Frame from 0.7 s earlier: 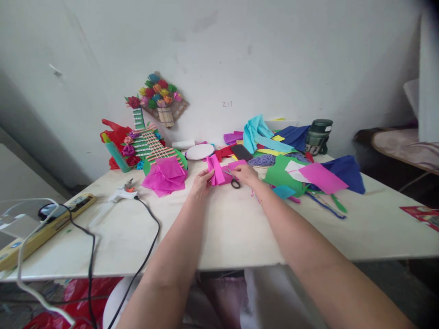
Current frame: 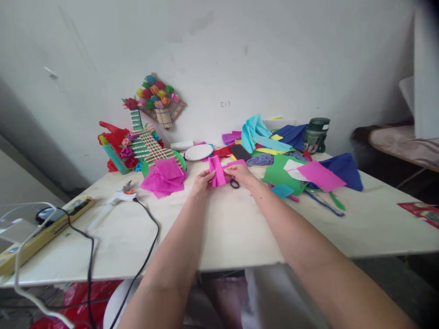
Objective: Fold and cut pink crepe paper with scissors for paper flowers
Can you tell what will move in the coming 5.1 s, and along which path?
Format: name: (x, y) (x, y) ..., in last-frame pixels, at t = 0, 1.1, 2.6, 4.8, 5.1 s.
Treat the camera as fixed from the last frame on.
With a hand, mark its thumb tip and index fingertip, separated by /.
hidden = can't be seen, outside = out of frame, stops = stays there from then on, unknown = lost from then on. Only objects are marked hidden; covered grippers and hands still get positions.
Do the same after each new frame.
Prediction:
cut pink crepe paper pieces: (214, 169) (214, 171) (212, 172) (164, 171) (166, 172)
left hand: (216, 172)/(215, 171) (218, 171)/(217, 168) (213, 165)/(217, 166) (163, 174)/(157, 175) (164, 175)/(149, 174)
right hand: (222, 170)/(223, 173) (223, 173)/(225, 174) (223, 171)/(229, 173) (225, 169)/(232, 172) (226, 169)/(234, 172)

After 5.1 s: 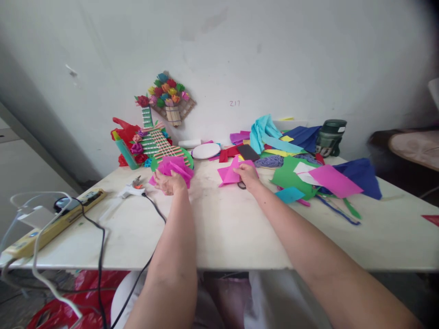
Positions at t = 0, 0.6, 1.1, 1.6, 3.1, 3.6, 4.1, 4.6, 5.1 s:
black-handled scissors: (240, 183) (240, 183) (240, 183) (240, 183) (240, 175) (261, 169) (264, 171) stops
pink crepe paper square: (232, 171) (232, 172) (241, 165) (242, 167) (229, 199) stops
left hand: (172, 172)/(157, 170) (185, 175)/(185, 170) (188, 171)/(187, 170) (196, 167)/(196, 167) (223, 181)/(222, 179) (220, 182)/(222, 179) (221, 182)/(223, 180) (221, 182)/(222, 179) (216, 167)/(217, 170)
right hand: (234, 168)/(241, 173) (234, 169)/(242, 172) (245, 163)/(249, 164) (245, 165)/(247, 163) (245, 179)/(244, 175) (262, 171)/(264, 170) (239, 175)/(238, 176) (234, 180)/(237, 181) (230, 174)/(230, 176)

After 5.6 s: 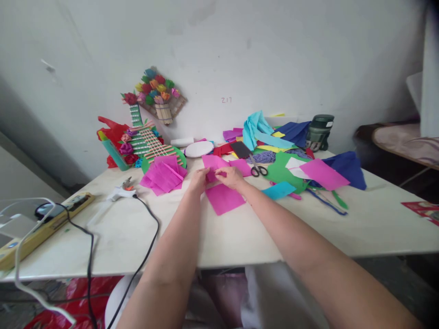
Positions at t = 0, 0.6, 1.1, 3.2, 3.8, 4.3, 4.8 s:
long pink crepe paper strip: (221, 166) (220, 169) (222, 169) (238, 167) (239, 167) (242, 165) (243, 164)
right hand: (217, 176)/(215, 175) (237, 173)/(236, 168) (251, 162)/(246, 157) (273, 154)/(272, 151) (238, 167)/(242, 172) (229, 188)/(233, 185) (226, 180)/(232, 177)

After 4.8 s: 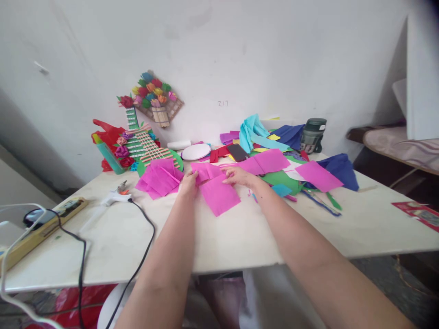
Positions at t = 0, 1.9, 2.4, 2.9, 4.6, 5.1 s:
long pink crepe paper strip: (240, 166) (237, 168) (238, 170) (237, 170) (229, 152) (232, 162)
pink crepe paper square: (219, 195) (216, 210) stops
right hand: (223, 183)/(229, 180) (233, 174)/(232, 169) (242, 180)/(242, 178) (237, 177)/(241, 177) (214, 172)/(217, 168) (243, 176)/(242, 176)

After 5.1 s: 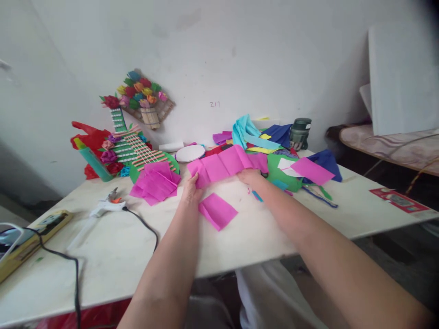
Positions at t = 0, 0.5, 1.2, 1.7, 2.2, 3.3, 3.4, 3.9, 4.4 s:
long pink crepe paper strip: (228, 163) (231, 172) (230, 169) (231, 172) (239, 168) (232, 172) (232, 172) (237, 171) (237, 171)
pink crepe paper square: (218, 211) (218, 211) (218, 211) (218, 212) (211, 183) (223, 173) (225, 172) (211, 182) (212, 182)

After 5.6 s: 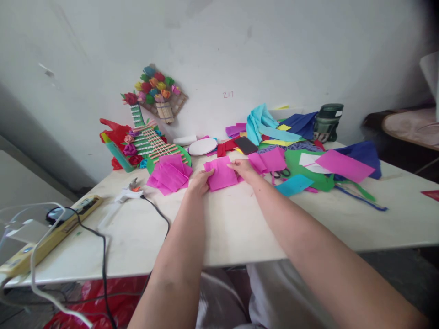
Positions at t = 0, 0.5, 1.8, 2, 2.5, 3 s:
right hand: (227, 165)/(233, 167) (227, 164)/(232, 167) (231, 168)/(231, 166) (232, 167)/(231, 166) (231, 165)/(226, 162) (211, 182)/(212, 166)

